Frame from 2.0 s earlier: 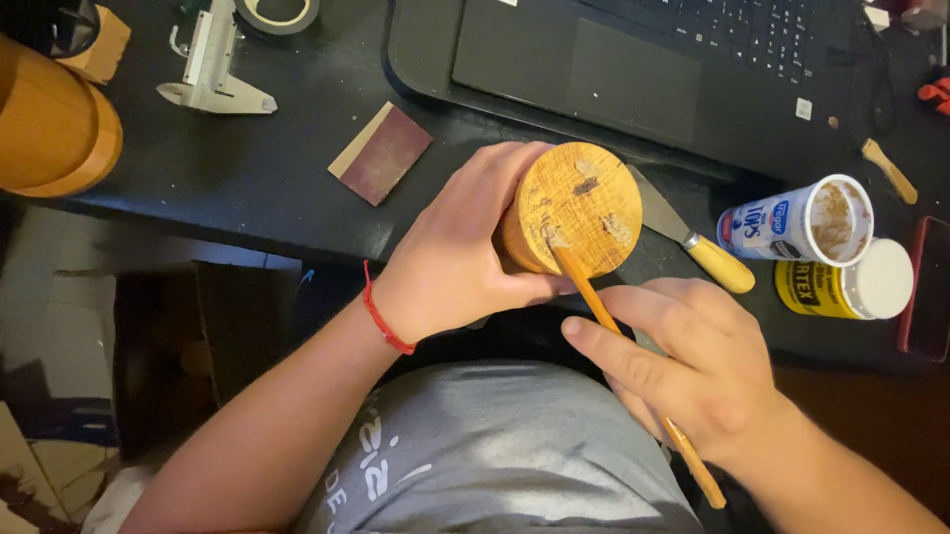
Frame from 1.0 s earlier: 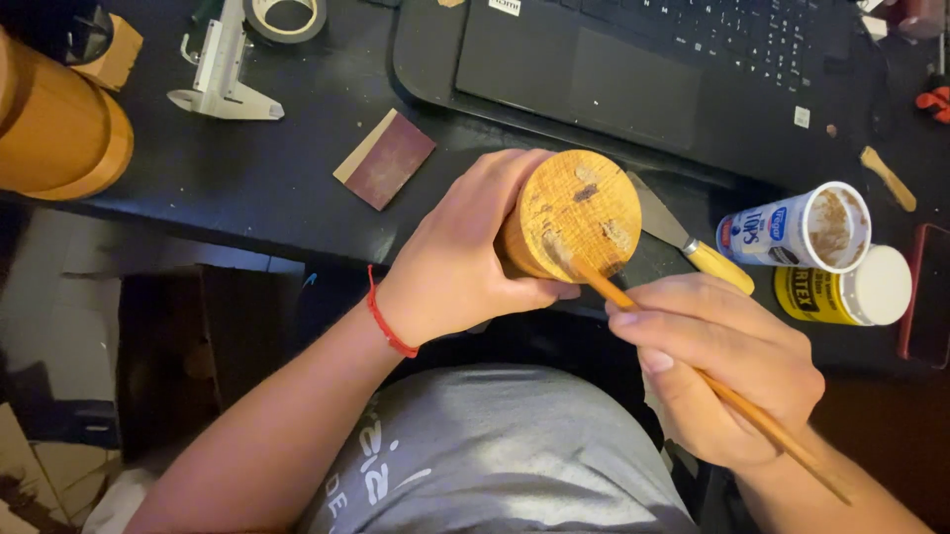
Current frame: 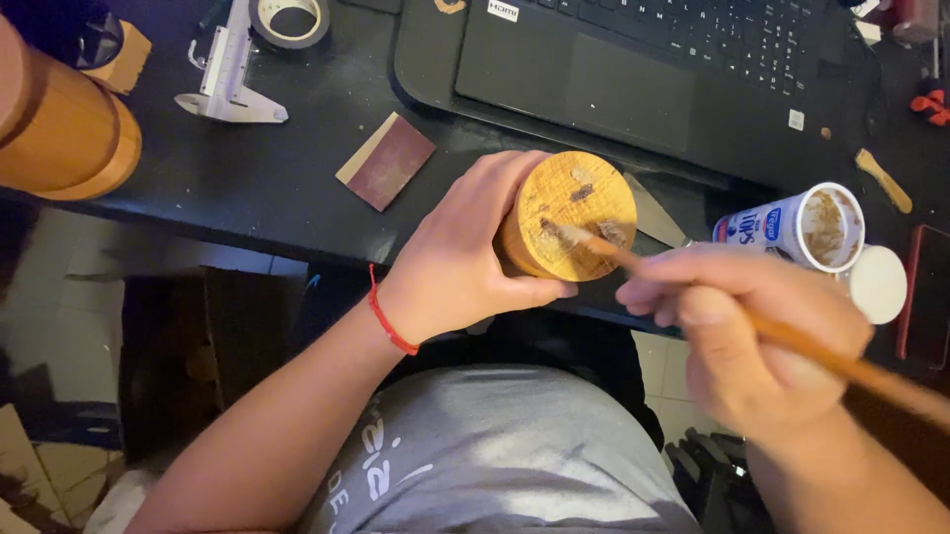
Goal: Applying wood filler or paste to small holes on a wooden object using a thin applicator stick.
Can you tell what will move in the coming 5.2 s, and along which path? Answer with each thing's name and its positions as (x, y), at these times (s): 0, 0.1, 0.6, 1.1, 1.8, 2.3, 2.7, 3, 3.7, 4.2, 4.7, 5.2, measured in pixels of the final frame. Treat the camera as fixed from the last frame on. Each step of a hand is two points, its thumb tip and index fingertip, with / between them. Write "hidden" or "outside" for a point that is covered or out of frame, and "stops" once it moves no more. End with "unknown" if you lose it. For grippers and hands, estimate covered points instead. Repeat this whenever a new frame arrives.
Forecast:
thin wooden applicator stick: (742, 316) (756, 274) (721, 206) (721, 202) (708, 333) (677, 346) (684, 361) (694, 361) (688, 284) (726, 325) (761, 148) (742, 147)
right hand: (696, 288)/(651, 264) (739, 272)/(687, 246) (654, 182)/(618, 222) (637, 186)/(610, 223) (685, 322)/(654, 279) (655, 324)/(629, 294) (656, 329)/(635, 329) (648, 329)/(624, 312) (704, 270)/(644, 257) (673, 303)/(664, 292) (654, 191)/(611, 198) (631, 179)/(603, 196)

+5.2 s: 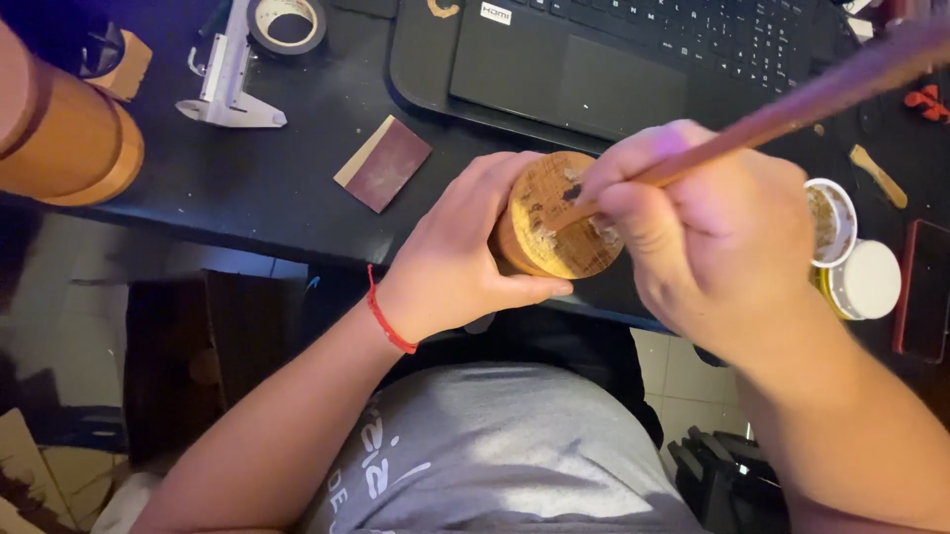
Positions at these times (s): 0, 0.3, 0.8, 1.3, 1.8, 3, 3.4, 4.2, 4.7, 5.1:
thin wooden applicator stick: (727, 142) (740, 147) (747, 181) (758, 223) (677, 227) (663, 351) (628, 350) (644, 350) (657, 318) (687, 311)
right hand: (620, 174)/(595, 193) (626, 185)/(592, 205) (693, 184)/(643, 183) (640, 228)/(611, 219) (576, 243)/(573, 240) (623, 317)/(622, 309) (606, 328)/(609, 318) (623, 332)/(622, 335) (624, 303)/(620, 294) (645, 305)/(645, 288)

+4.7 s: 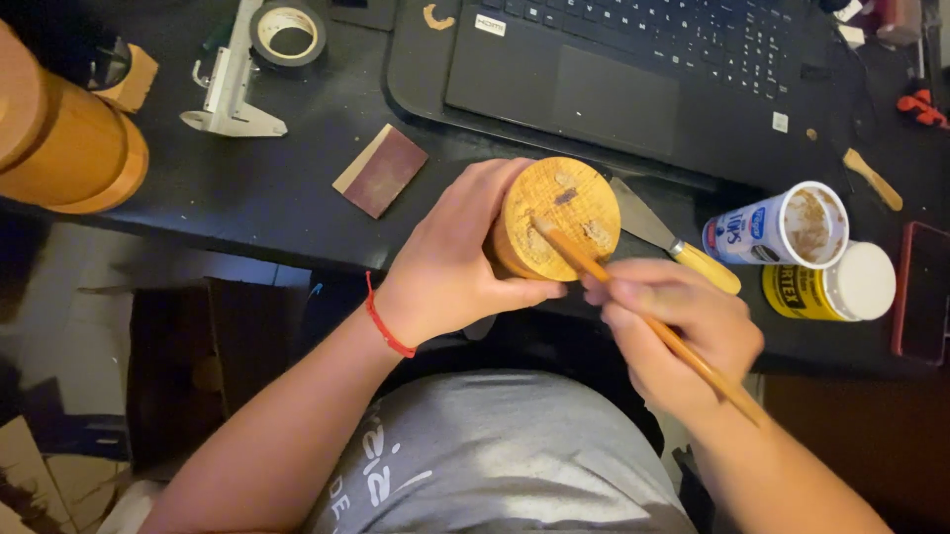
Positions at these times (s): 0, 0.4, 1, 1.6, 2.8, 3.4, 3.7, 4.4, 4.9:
thin wooden applicator stick: (646, 317) (675, 311) (628, 348) (742, 322) (721, 194) (722, 193) (725, 195) (763, 161) (816, 134)
right hand: (613, 303)/(609, 294) (634, 305)/(634, 288) (611, 334)/(608, 335) (728, 325)/(733, 297) (726, 184)/(699, 198) (725, 182)/(693, 203) (715, 183)/(694, 207) (648, 196)/(660, 198) (730, 147)/(711, 170)

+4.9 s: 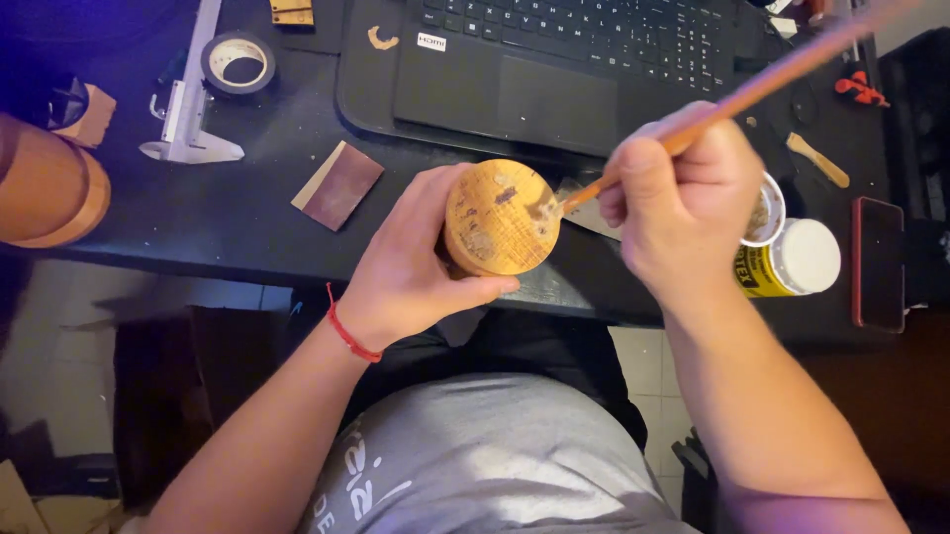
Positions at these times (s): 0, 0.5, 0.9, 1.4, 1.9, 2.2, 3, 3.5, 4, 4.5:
thin wooden applicator stick: (710, 120) (622, 157) (619, 157) (638, 168) (639, 212) (656, 176) (660, 180) (639, 146) (619, 153) (664, 155)
right hand: (635, 138)/(630, 160) (609, 136)/(612, 183) (592, 151)/(603, 168) (599, 183)/(609, 188) (624, 206)/(623, 228) (618, 175)/(631, 199) (645, 177)/(648, 192) (623, 145)/(620, 150) (601, 147)/(600, 168) (640, 150)/(645, 159)

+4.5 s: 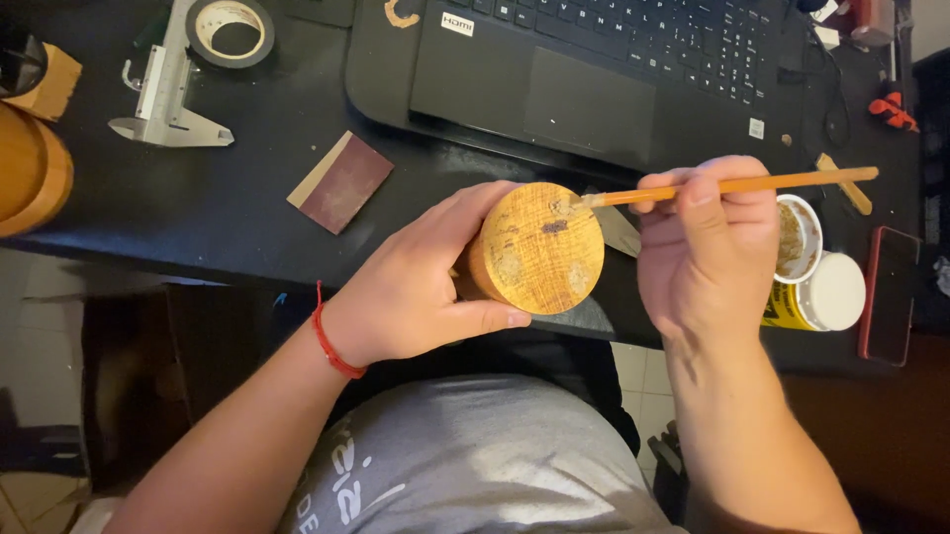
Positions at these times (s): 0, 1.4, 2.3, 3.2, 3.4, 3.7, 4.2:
thin wooden applicator stick: (720, 187) (690, 185) (701, 178) (679, 190) (683, 191) (676, 191) (684, 195)
right hand: (694, 178)/(696, 187) (675, 180)/(670, 198) (702, 163)/(681, 185) (660, 184)/(655, 198) (659, 184)/(655, 202) (657, 184)/(653, 199) (665, 189)/(657, 200)

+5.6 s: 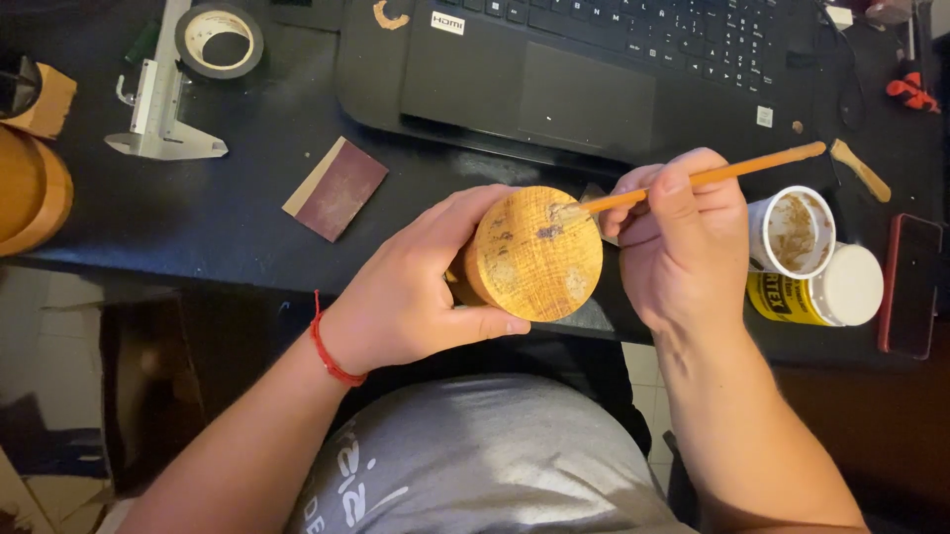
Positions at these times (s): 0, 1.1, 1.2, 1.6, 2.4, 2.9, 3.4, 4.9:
thin wooden applicator stick: (689, 182) (725, 216) (745, 246) (708, 363) (726, 373) (747, 299) (698, 249) (694, 261)
right hand: (663, 173)/(660, 194) (713, 211)/(701, 214) (718, 245)/(706, 243) (655, 336)/(669, 331) (683, 360)/(683, 357) (715, 298)/(719, 284) (684, 251)/(669, 244) (680, 260)/(664, 260)

